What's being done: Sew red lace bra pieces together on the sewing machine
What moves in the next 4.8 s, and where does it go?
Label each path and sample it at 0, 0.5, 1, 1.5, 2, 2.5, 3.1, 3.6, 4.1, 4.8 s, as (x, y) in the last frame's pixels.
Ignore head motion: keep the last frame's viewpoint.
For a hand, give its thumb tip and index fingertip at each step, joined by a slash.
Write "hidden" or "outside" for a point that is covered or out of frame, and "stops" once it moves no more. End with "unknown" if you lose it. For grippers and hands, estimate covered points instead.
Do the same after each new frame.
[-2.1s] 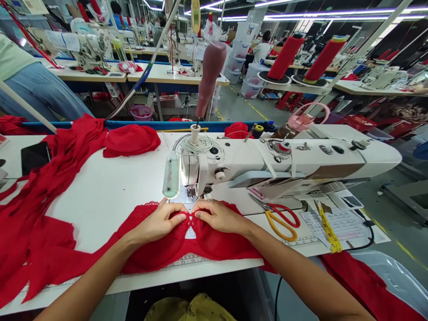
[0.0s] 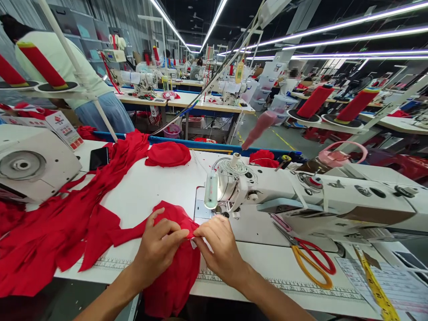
red lace bra: (175, 266) (164, 261) (155, 205) (165, 204) (166, 202) (169, 200) (170, 200) (173, 194) (174, 192) (169, 201)
left hand: (178, 232)/(188, 234) (172, 220)/(175, 224) (179, 231)/(193, 234) (196, 234)/(206, 231) (200, 234)/(205, 227) (207, 232)/(211, 223) (209, 236)/(209, 226) (211, 233)/(212, 220) (208, 236)/(212, 222) (204, 206)/(208, 205)
right hand: (199, 234)/(196, 240) (176, 231)/(178, 236) (189, 219)/(187, 223) (216, 225)/(206, 222) (218, 214)/(210, 214) (221, 224)/(214, 223) (230, 226)/(218, 221) (226, 226)/(216, 216) (225, 227)/(216, 217) (223, 231)/(210, 223)

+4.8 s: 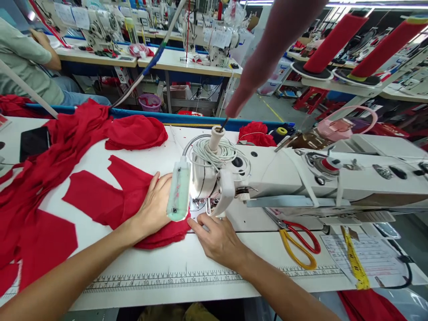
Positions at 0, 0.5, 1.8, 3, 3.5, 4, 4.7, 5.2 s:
red lace bra: (130, 201) (132, 197) (140, 197) (140, 188) (138, 187) (137, 184) (138, 185) (135, 179)
right hand: (203, 226)/(189, 219) (203, 227)/(190, 220) (211, 224)/(198, 220) (212, 221)/(202, 220) (214, 224)/(195, 210) (211, 222)/(195, 206) (214, 219)/(211, 228) (221, 210)/(213, 212)

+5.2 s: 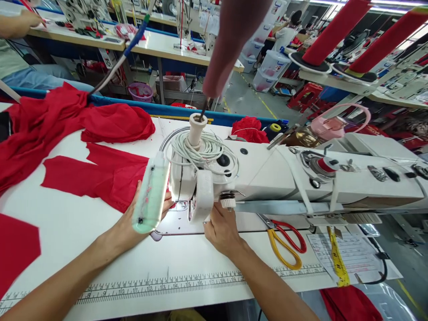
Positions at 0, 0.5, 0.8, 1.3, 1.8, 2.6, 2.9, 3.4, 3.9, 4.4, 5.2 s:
red lace bra: (112, 177) (110, 177) (110, 177) (103, 184) (82, 226) (75, 235) (75, 234) (79, 229) (30, 245) (60, 288) (164, 256)
scissors with red and yellow handles: (280, 235) (280, 235) (280, 235) (280, 235) (277, 236) (211, 281) (176, 271) (172, 276) (261, 239) (272, 234) (272, 234)
left hand: (162, 211)/(173, 201) (161, 211)/(175, 202) (164, 211)/(176, 201) (152, 210)/(165, 209) (139, 232)/(148, 231) (137, 258)/(136, 260) (129, 257)/(131, 259) (134, 256)/(135, 260) (8, 227)/(11, 216) (112, 288)/(108, 253) (129, 231)/(146, 209)
right hand: (207, 212)/(199, 213) (207, 212)/(199, 214) (209, 208)/(199, 209) (222, 222)/(213, 220) (288, 247)/(279, 231) (206, 277)/(212, 268) (167, 280)/(178, 263) (159, 278)/(185, 278) (258, 241)/(265, 241) outside/(117, 313) (203, 235)/(192, 223)

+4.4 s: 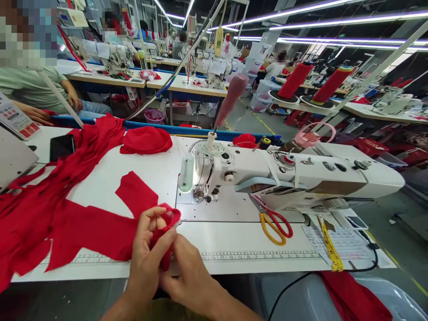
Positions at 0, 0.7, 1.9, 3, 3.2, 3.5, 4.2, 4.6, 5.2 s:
red lace bra: (137, 227) (190, 225) (193, 226) (193, 230) (193, 231) stops
left hand: (170, 223)/(161, 211) (167, 206)/(176, 194) (189, 230)/(193, 214) (195, 234)/(196, 218) (191, 222)/(195, 219) (182, 224)/(192, 219) (180, 225)/(193, 217) stops
right hand: (169, 265)/(164, 254) (217, 213)/(208, 206) (200, 219)/(195, 209) (201, 219)/(195, 207) (202, 214)/(194, 209) (196, 218)/(194, 211) (196, 218)/(194, 205) (197, 218)/(194, 207) (195, 206)/(197, 209)

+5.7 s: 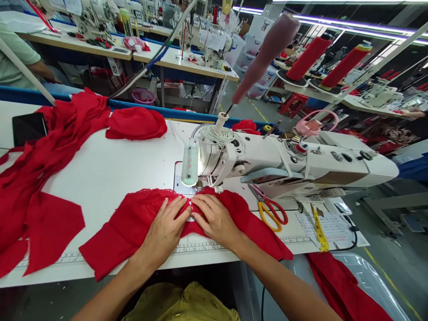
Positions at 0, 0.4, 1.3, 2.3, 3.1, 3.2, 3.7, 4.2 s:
left hand: (181, 217)/(191, 207) (189, 222)/(188, 199) (187, 222)/(192, 209) (189, 224)/(189, 197) (188, 225)/(189, 197) (188, 224)/(189, 197) (179, 225)/(189, 219) (185, 214)/(192, 210)
right hand: (196, 209)/(191, 201) (194, 224)/(194, 197) (195, 224)/(193, 200) (195, 229)/(195, 196) (195, 230)/(194, 197) (195, 230)/(195, 197) (194, 224)/(187, 211) (201, 209)/(193, 203)

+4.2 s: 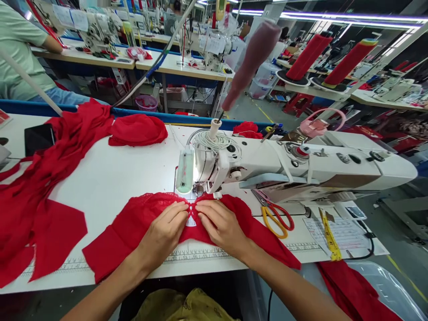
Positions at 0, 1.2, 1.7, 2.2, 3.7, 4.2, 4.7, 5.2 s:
red lace bra: (191, 230) (190, 229) (190, 229) (191, 229) (193, 227) (193, 227) outside (122, 199)
right hand: (200, 217)/(191, 210) (195, 218)/(194, 206) (195, 217)/(191, 205) (195, 220)/(192, 204) (258, 280)/(249, 270) (253, 278)/(257, 248) unknown

